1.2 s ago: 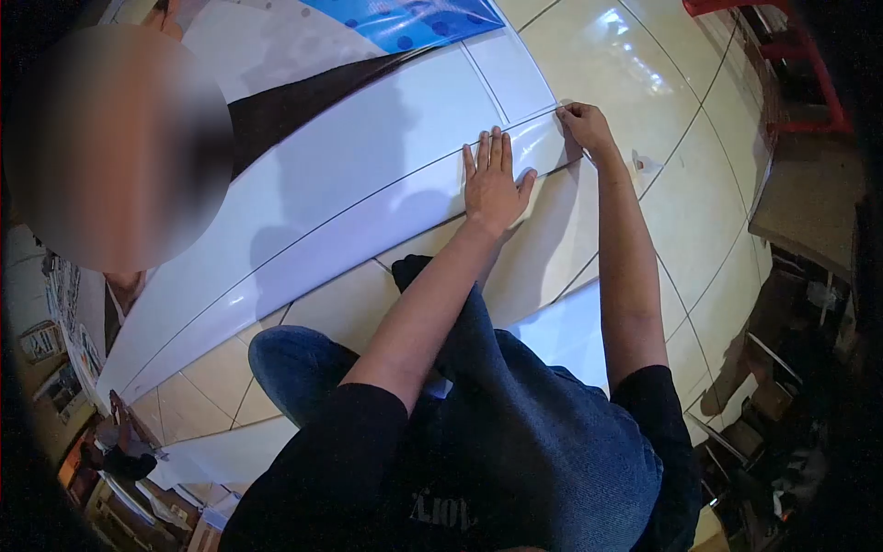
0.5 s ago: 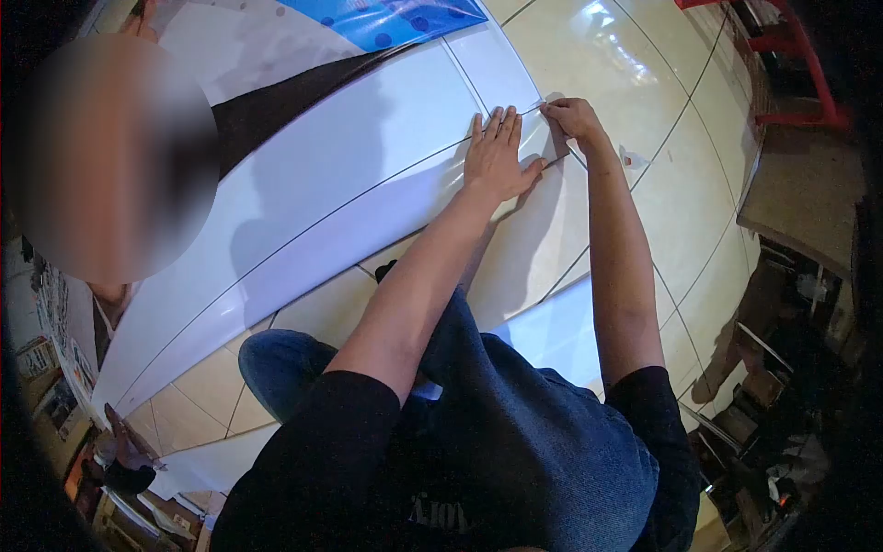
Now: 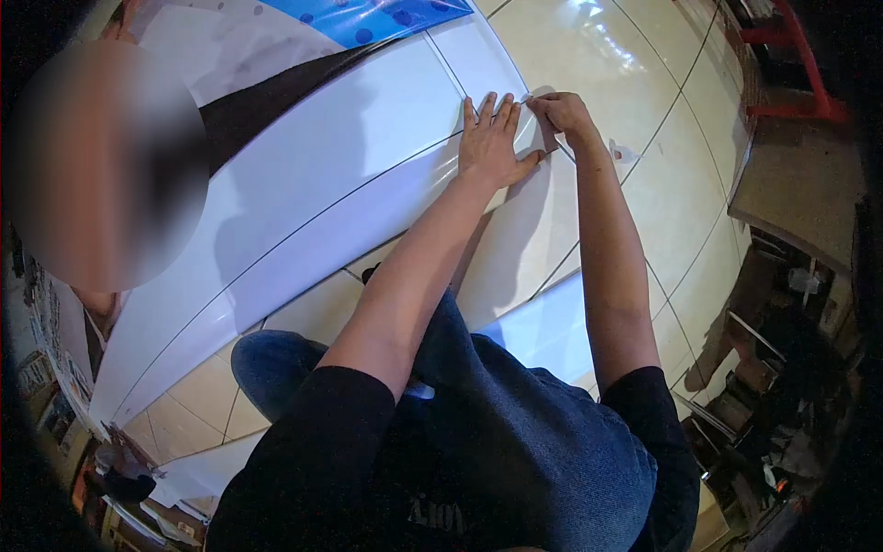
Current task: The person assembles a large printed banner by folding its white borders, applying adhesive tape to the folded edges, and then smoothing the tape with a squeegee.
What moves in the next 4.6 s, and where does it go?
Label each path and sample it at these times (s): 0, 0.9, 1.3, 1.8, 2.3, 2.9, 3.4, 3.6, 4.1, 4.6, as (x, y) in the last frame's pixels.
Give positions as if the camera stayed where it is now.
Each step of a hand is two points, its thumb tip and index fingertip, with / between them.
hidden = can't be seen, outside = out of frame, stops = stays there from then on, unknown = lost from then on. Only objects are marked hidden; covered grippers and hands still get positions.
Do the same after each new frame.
large printed banner with white borders: (280, 135) (284, 131) (263, 139) (247, 152) (249, 159) (220, 184) (175, 234) (175, 234) (159, 259) (198, 195)
left hand: (538, 155)/(514, 102) (536, 154)/(524, 99) (539, 142)/(524, 98) (449, 139)/(451, 114) unknown
right hand: (529, 102)/(532, 106) (534, 103)/(535, 107) (541, 106)/(538, 107) (537, 102)/(540, 106) (579, 99)/(570, 101) (552, 138)/(554, 148) (555, 142)/(574, 134) (417, 195)/(415, 158) (309, 272)/(297, 233) (472, 156)/(493, 114)

